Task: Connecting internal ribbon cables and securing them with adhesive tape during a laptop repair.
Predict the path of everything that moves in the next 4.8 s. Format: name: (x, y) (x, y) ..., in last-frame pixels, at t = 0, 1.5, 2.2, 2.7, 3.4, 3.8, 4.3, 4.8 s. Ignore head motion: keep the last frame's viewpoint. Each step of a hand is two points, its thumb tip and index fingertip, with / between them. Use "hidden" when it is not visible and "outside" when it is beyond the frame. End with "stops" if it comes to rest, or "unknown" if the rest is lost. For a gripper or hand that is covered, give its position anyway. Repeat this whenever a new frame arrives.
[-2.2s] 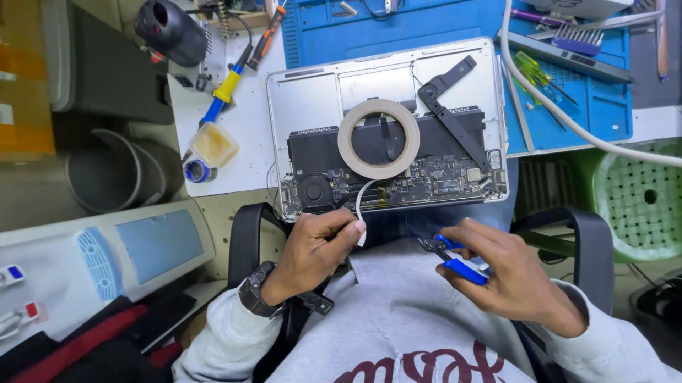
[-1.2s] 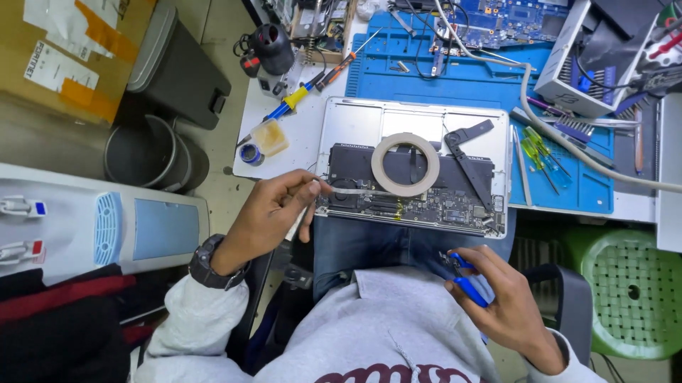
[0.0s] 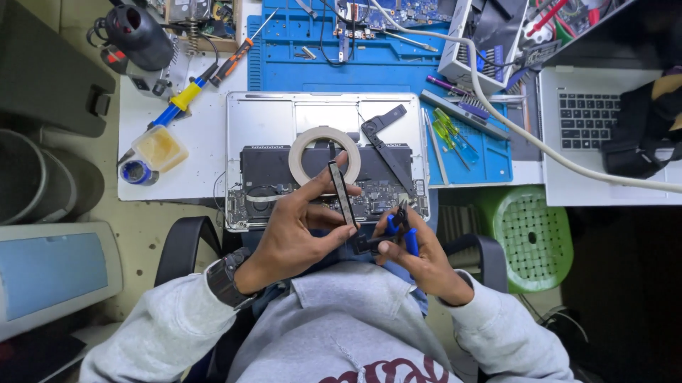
roll of white adhesive tape: (324, 159) (322, 158) (461, 241) (453, 265) (420, 277) (396, 289) (407, 309) (427, 306)
blue-handled cutters: (403, 227) (460, 143) stops
black L-shaped laptop speaker with taped arm: (348, 216) (252, 149) (274, 150) (267, 172) stops
black L-shaped laptop speaker: (376, 138) (376, 138) (376, 138) (381, 138) (326, 131) (315, 220) (350, 263) (351, 263)
left hand: (350, 229)/(344, 152) (246, 146)/(237, 108) (286, 160)/(287, 137) (364, 138)/(392, 139) (323, 150)/(331, 128) (330, 230)/(331, 213) (344, 276)/(349, 268) (348, 279)/(357, 263)
right hand: (379, 243)/(377, 226) (332, 189)/(327, 179) (512, 236)/(492, 229) (487, 261)/(474, 249) (423, 283)/(413, 264) (388, 295)/(381, 277) (418, 321)/(418, 306) (418, 311)/(429, 295)

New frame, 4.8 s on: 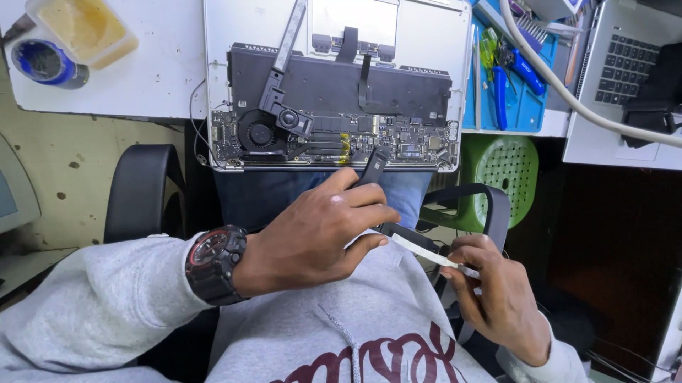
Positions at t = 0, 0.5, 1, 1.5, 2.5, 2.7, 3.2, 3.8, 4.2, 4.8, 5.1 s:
roll of white adhesive tape: (456, 267) (451, 258) (449, 258) (447, 256) (443, 254) (442, 254) (440, 252) (450, 249) (436, 238) stops
left hand: (385, 241)/(396, 222) (392, 239)/(402, 224) (384, 229)/(399, 222) (384, 221)/(394, 222) (386, 219)/(392, 222) (386, 220)/(392, 222) (388, 221)/(394, 219) (393, 214)/(397, 209) (395, 212)/(397, 208) (391, 215)/(393, 210) (390, 214)/(394, 210)
right hand: (449, 272)/(461, 257) (442, 263)/(453, 249) (439, 264)/(449, 250) (433, 260)/(443, 247) (425, 255)/(435, 241) (424, 255)/(433, 241) (423, 254)/(433, 242) (437, 252)/(448, 244) (443, 247)/(442, 231) (433, 241)/(441, 231) (433, 243)/(441, 224)

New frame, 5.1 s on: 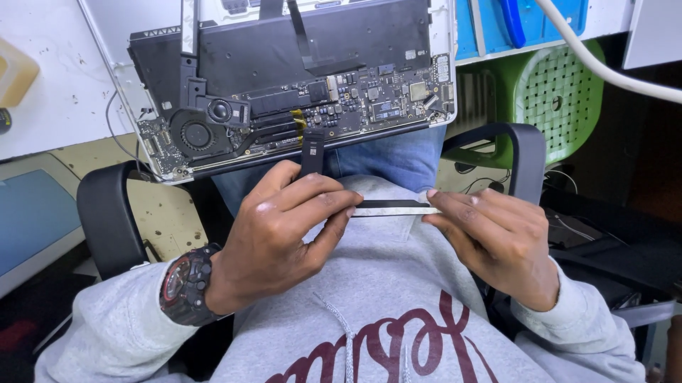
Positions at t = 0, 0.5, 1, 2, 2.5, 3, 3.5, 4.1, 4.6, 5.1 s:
left hand: (352, 204)/(357, 199) (361, 217)/(357, 205) (358, 216)/(353, 207) (357, 213)/(351, 198) (349, 211)/(343, 204) (349, 212)/(345, 205) (352, 214)/(349, 200) (344, 215)/(350, 203) stops
right hand: (423, 221)/(431, 197) (428, 220)/(430, 200) (423, 219)/(426, 202) (431, 225)/(430, 208) (424, 222)/(425, 207) stops

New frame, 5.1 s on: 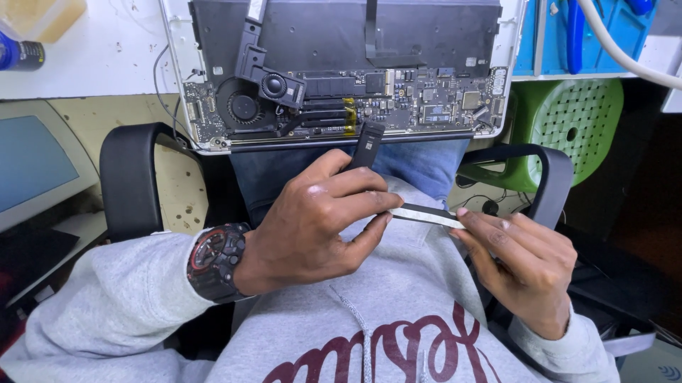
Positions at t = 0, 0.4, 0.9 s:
left hand: (391, 210)/(400, 203) (389, 211)/(392, 217) (404, 223)/(394, 219)

